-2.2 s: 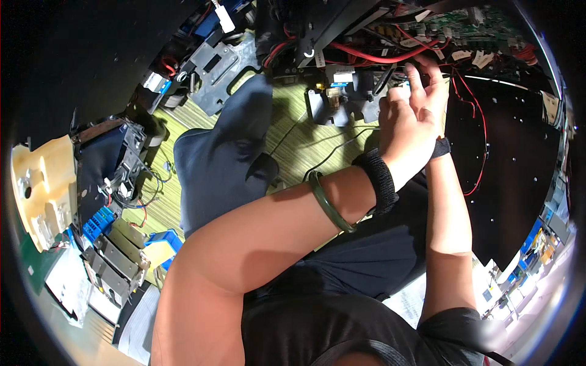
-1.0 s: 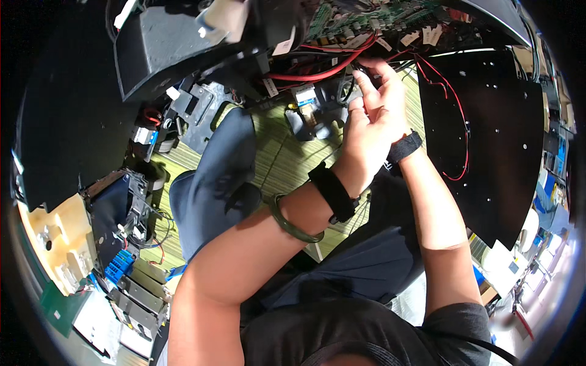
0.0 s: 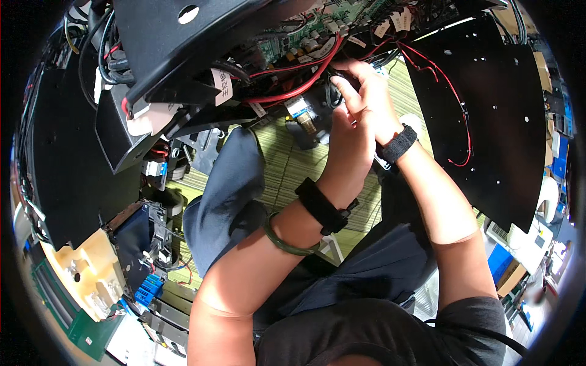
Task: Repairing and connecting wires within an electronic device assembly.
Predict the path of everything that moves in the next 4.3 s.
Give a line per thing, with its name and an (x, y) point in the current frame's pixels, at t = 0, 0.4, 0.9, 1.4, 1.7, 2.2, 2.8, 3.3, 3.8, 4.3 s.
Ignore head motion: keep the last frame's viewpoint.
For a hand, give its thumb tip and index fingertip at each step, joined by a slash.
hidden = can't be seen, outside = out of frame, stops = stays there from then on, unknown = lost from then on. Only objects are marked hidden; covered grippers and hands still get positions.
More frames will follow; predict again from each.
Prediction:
black precision screwdriver: (350, 81) (347, 79) (345, 80) (345, 79) (342, 78) (338, 80) (339, 81) (333, 84) (327, 86) (318, 85)
left hand: (367, 109)/(372, 112) (364, 109)/(370, 110) (360, 107)/(365, 108) (362, 109)/(366, 110) (360, 108)/(361, 109) (359, 107)/(362, 109) (360, 109)/(360, 111) (355, 106)/(358, 105) (347, 99)/(352, 105) (353, 113)/(345, 101)
right hand: (337, 80)/(336, 67) (335, 80)/(334, 67) (333, 79)/(332, 66) (334, 80)/(333, 66) (331, 80)/(329, 65) (326, 83)/(325, 68) (324, 83)/(324, 69) (316, 87)/(316, 70) (311, 91)/(309, 78) (309, 89)/(309, 80)

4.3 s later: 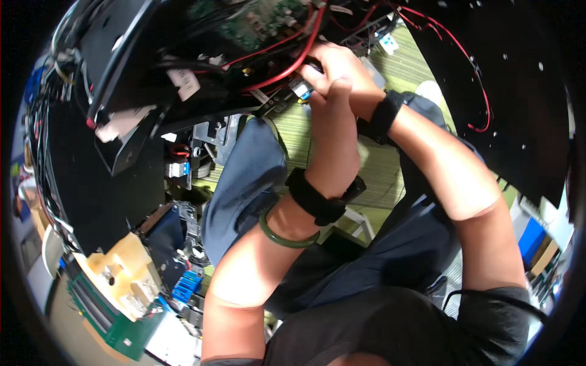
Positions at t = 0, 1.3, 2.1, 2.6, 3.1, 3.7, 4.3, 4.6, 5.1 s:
left hand: (351, 85)/(343, 75) (318, 78)/(332, 80) (272, 79)/(277, 76) (283, 76)/(283, 70) (288, 78)/(297, 84) (322, 92)/(311, 82) (317, 88)/(307, 74) (322, 71)/(313, 68) (317, 81)/(308, 69)
right hand: (305, 69)/(306, 60) (291, 84)/(298, 82) (309, 67)/(308, 53) (314, 67)/(310, 54) (308, 69)/(307, 59) (314, 67)/(315, 56) (306, 67)/(319, 64) (310, 66)/(322, 63) (310, 63)/(324, 64)

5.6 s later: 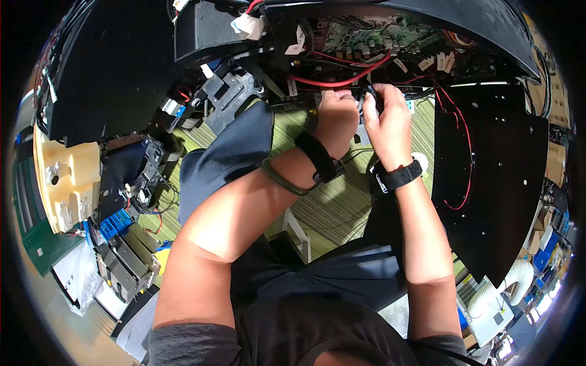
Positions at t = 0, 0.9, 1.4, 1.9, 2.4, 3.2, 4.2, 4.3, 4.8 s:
black precision screwdriver: (376, 99) (364, 90) (390, 104) (390, 92) (394, 93) (395, 87) (394, 83) (396, 85) (387, 82)
left hand: (349, 94)/(348, 91) (356, 107)/(359, 99) (344, 88)/(347, 86) (343, 85)/(346, 83) (343, 82)/(346, 82) (350, 84)/(354, 85) (348, 82)/(351, 83) (348, 82)/(349, 83) (356, 84)/(356, 83)
right hand: (371, 96)/(377, 89) (357, 85)/(364, 84) (385, 98)/(390, 93) (388, 90)/(393, 86) (390, 93)/(398, 91) (393, 90)/(399, 86) (392, 86)/(397, 83) (394, 90)/(399, 86) (386, 92)/(392, 82)

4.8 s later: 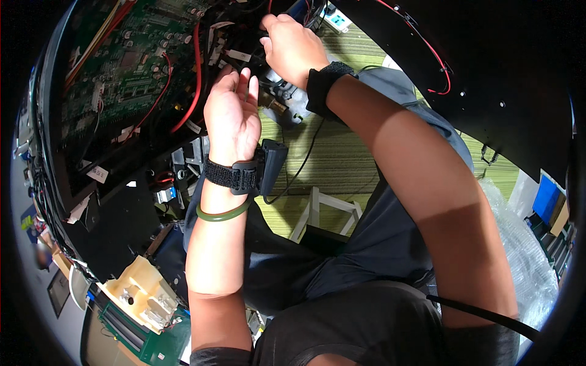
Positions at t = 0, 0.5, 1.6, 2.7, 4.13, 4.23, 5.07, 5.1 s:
black precision screwdriver: (263, 35) (259, 36) (252, 40) (260, 44) (205, 57) stops
left hand: (231, 71)/(234, 68) (233, 70)/(238, 70) (231, 69)/(237, 69) (200, 97)/(201, 82) (227, 78)/(236, 73) (225, 77)/(235, 71) (215, 79)/(224, 74) (215, 79)/(224, 75)
right hand: (270, 43)/(268, 30) (263, 42)/(266, 31) (252, 50)/(256, 37) (254, 50)/(255, 36) (217, 68)/(217, 60) (219, 67)/(218, 59) (218, 71)/(215, 58) (219, 72)/(215, 59)

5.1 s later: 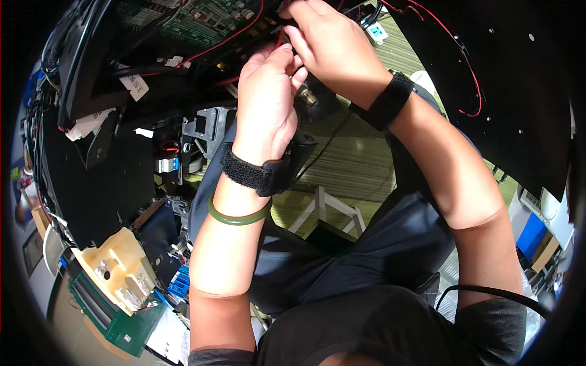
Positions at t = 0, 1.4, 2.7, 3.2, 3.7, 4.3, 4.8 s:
black precision screwdriver: (288, 23) (281, 26) (304, 34) (298, 31) (300, 32) (307, 21) (308, 23)
left hand: (287, 43)/(295, 43) (276, 51)/(262, 34) (267, 48)/(269, 39) (256, 48)/(264, 43) (251, 45)/(257, 41) (252, 43)/(258, 39) (249, 41)/(254, 37)
right hand: (297, 37)/(294, 25) (289, 30)/(291, 30) (303, 40)/(297, 18) (294, 36)/(289, 18) (301, 37)/(294, 19) (299, 30)/(294, 9) (304, 31)/(299, 10)

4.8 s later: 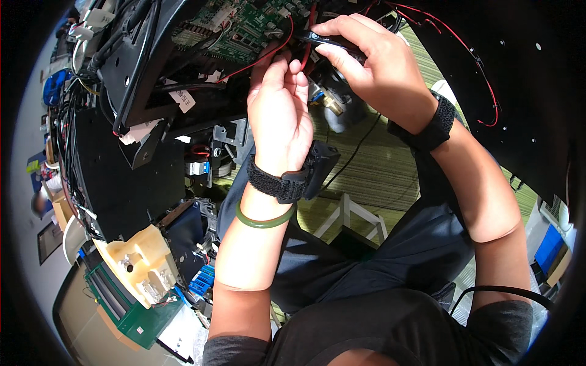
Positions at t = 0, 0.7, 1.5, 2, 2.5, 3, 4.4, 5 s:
black precision screwdriver: (331, 42) (332, 38) (342, 40) (337, 41) (351, 40) (350, 23) (358, 24) (355, 24)
left hand: (278, 58)/(283, 54) (280, 58)/(281, 53) (277, 50)/(281, 41) (276, 48)/(279, 43) (276, 44)/(278, 40) (275, 45)/(278, 39) (280, 42)/(285, 35) unknown
right hand: (328, 50)/(323, 30) (334, 44)/(332, 28) (349, 46)/(345, 32) (339, 51)/(337, 33) (352, 48)/(350, 35) (354, 32)/(351, 14) (362, 31)/(361, 17) (358, 30)/(357, 20)

